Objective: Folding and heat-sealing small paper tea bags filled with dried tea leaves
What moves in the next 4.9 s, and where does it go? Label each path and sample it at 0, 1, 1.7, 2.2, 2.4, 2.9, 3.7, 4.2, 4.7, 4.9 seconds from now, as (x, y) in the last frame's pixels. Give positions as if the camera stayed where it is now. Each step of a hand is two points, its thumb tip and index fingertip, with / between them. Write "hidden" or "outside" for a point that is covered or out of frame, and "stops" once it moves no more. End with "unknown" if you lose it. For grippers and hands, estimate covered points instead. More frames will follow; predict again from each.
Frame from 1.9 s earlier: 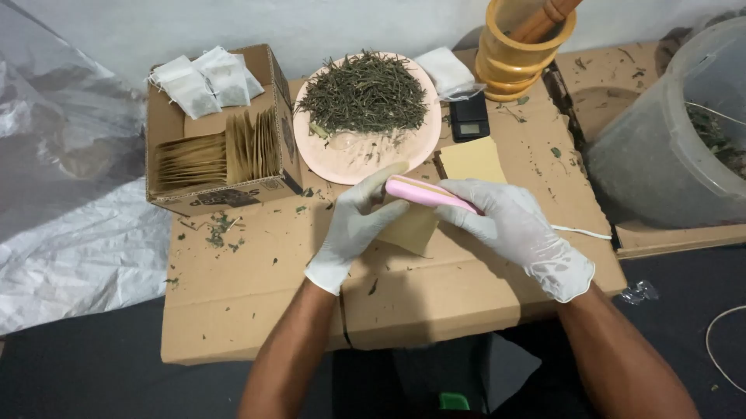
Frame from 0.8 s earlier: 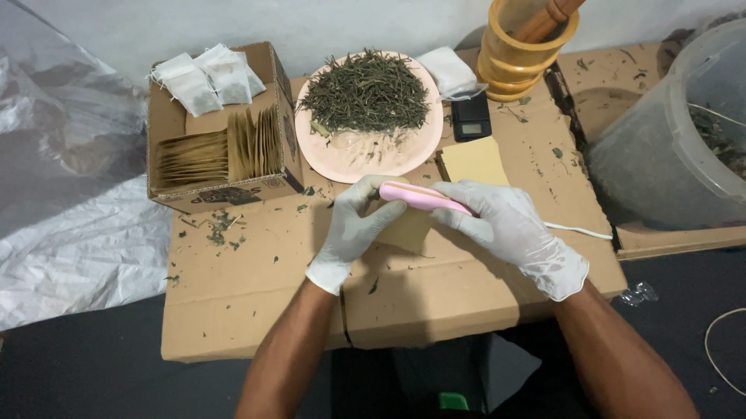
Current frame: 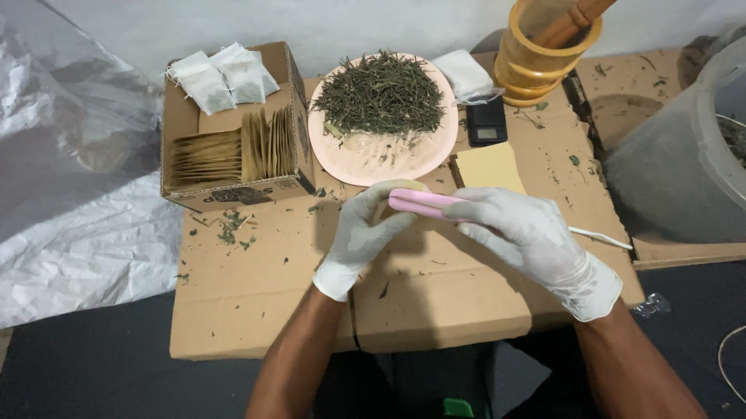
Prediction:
pink mini heat-sealing iron: (457, 209) (462, 215) (461, 213) (464, 213) (467, 216) (476, 198) (492, 186) (482, 194) (475, 202) (475, 202)
kraft paper pouch: (409, 215) (415, 209) (415, 206) (418, 207) (420, 207) (428, 216) (440, 203) (436, 212) (432, 217) (431, 216)
left hand: (418, 217)/(416, 190) (427, 231)/(428, 195) (426, 228)/(424, 197) (426, 227)/(424, 198) (427, 227)/(425, 196) (419, 216)/(423, 197) (426, 230)/(422, 223) (419, 212)/(424, 208) (414, 207)/(419, 204) (413, 206)/(419, 203)
right hand: (463, 224)/(447, 215) (460, 230)/(444, 200) (474, 232)/(438, 204) (466, 243)/(415, 209) (467, 234)/(451, 170) (472, 207)/(462, 186) (484, 189)/(482, 202) (475, 198)/(470, 200) (465, 210)/(462, 194) (464, 214)/(460, 195)

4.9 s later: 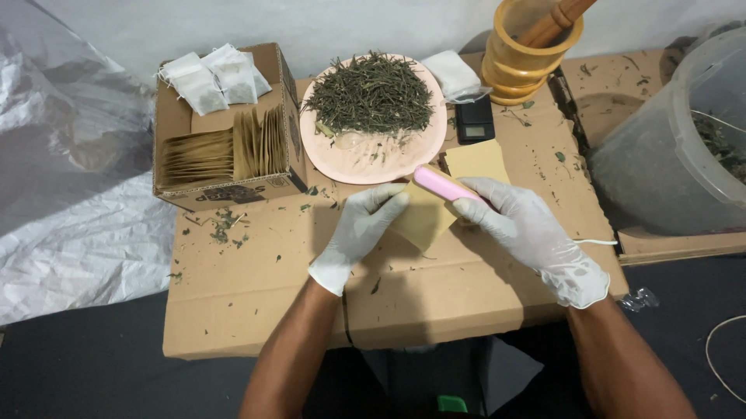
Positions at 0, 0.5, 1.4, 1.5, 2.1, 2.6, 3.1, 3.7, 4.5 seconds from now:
pink mini heat-sealing iron: (465, 196) (526, 164) (546, 173) stops
kraft paper pouch: (423, 211) (419, 195) (413, 189) (406, 187) (229, 109) (246, 113) (251, 117) hidden hidden
left hand: (405, 201)/(411, 198) (391, 191)/(399, 181) (386, 188)/(393, 170) (378, 189)/(380, 167) (206, 104)/(197, 78) (232, 112)/(225, 88) (240, 119)/(233, 87) (264, 134)/(250, 91) (255, 135)/(236, 104)
right hand: (454, 207)/(450, 189) (520, 175)/(524, 151) (532, 182)/(557, 170) (530, 181)/(558, 157) (528, 184)/(554, 158) (528, 185)/(555, 158) (529, 185)/(553, 155) (529, 186)/(551, 166) (529, 185)/(552, 168)

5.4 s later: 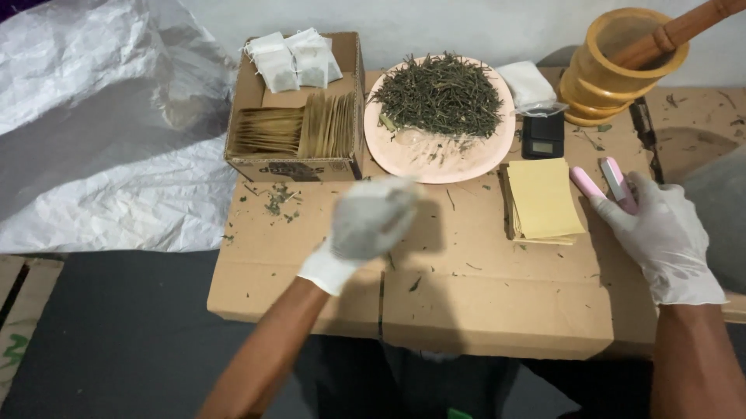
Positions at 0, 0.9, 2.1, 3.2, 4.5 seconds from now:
left hand: (411, 203)/(417, 191) (406, 210)/(408, 197) (274, 61)/(261, 72) (294, 65)/(296, 75) (363, 116)/(353, 116)
right hand: (591, 199)/(631, 207) (431, 211)/(431, 204) (430, 210)/(430, 199) (434, 214)/(431, 201) (444, 183)/(454, 154)

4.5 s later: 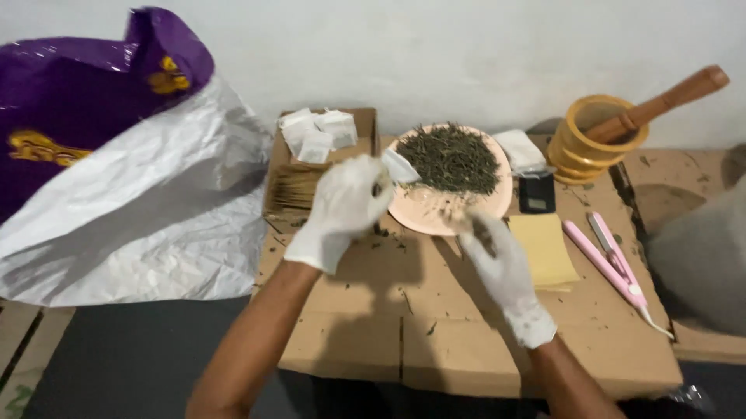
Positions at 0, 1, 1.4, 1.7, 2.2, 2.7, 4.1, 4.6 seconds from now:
pink mini heat-sealing iron: (607, 260) (607, 260) (607, 260) (609, 260) (612, 260) (638, 260) (518, 273) (514, 272)
white paper tea bag: (399, 168) (452, 282) (449, 270) (441, 258) (441, 259) (447, 266) (484, 278) (482, 277)
left hand: (387, 184)/(378, 183) (450, 297)/(439, 264) (454, 275)/(438, 287) (442, 266)/(441, 264) (438, 269)/(436, 253) (445, 278)/(433, 234) (495, 289)/(476, 239) (493, 287)/(472, 240)
right hand: (458, 240)/(465, 215) (457, 275)/(458, 263) (466, 272)/(465, 253) (575, 237)/(580, 214) (591, 272)/(628, 268) (629, 274)/(644, 249) (502, 285)/(497, 259) (505, 282)/(500, 260)

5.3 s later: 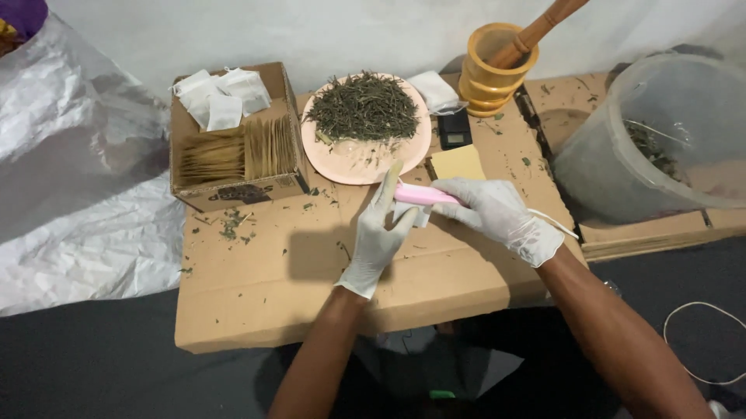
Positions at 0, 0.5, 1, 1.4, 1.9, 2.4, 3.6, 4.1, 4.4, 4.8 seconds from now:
pink mini heat-sealing iron: (441, 197) (440, 193) (432, 188) (427, 180) stops
white paper tea bag: (413, 206) (413, 209) (406, 195) (398, 183) stops
left hand: (416, 211)/(396, 169) (414, 208)/(393, 169) (412, 198)/(395, 158) (404, 189)/(382, 143) (402, 193)/(385, 142) (402, 193)/(384, 140) (405, 189)/(389, 140) (409, 177)/(391, 145) (416, 185)/(397, 147) (412, 185)/(396, 147)
right hand: (440, 209)/(433, 187) (439, 203)/(436, 185) (435, 203)/(433, 186) (428, 195)/(427, 177) (434, 194)/(435, 178) (433, 194)/(432, 175) (429, 192)/(428, 173) stops

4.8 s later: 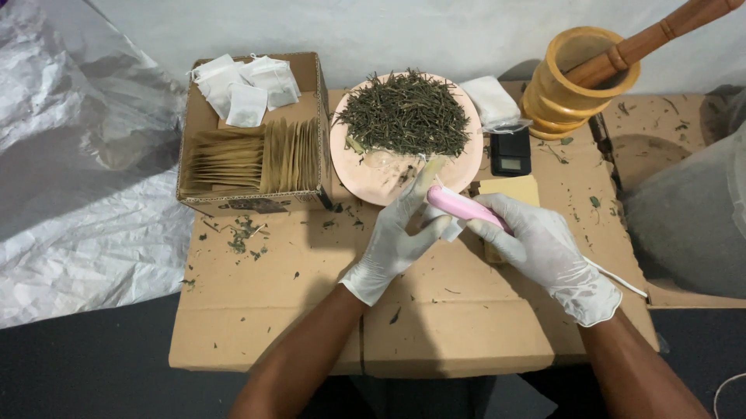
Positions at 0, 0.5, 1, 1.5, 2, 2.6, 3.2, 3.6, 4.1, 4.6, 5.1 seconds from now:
pink mini heat-sealing iron: (480, 214) (481, 214) (480, 215) (480, 213) (480, 214) (482, 213) (481, 213) (484, 213) (541, 190) (589, 186) (573, 194)
white paper tea bag: (445, 218) (447, 217) (447, 218) (447, 216) (448, 217) (449, 215) (448, 215) (449, 215) (440, 201) (435, 197) (428, 195)
left hand: (459, 222)/(446, 175) (456, 226)/(445, 179) (457, 228)/(445, 175) (457, 225)/(442, 171) (458, 226)/(444, 173) (457, 224)/(445, 168) (455, 223)/(445, 170) (452, 225)/(442, 172) (441, 209)/(427, 149) (431, 207)/(416, 145) (425, 205)/(409, 143)
right hand: (475, 227)/(474, 208) (476, 225)/(473, 212) (477, 224)/(473, 215) (476, 227)/(473, 220) (477, 226)/(475, 218) (475, 226)/(474, 220) (474, 227)/(473, 219) (475, 224)/(472, 210) (537, 204)/(540, 173) (578, 198)/(603, 178) (559, 205)/(587, 208)

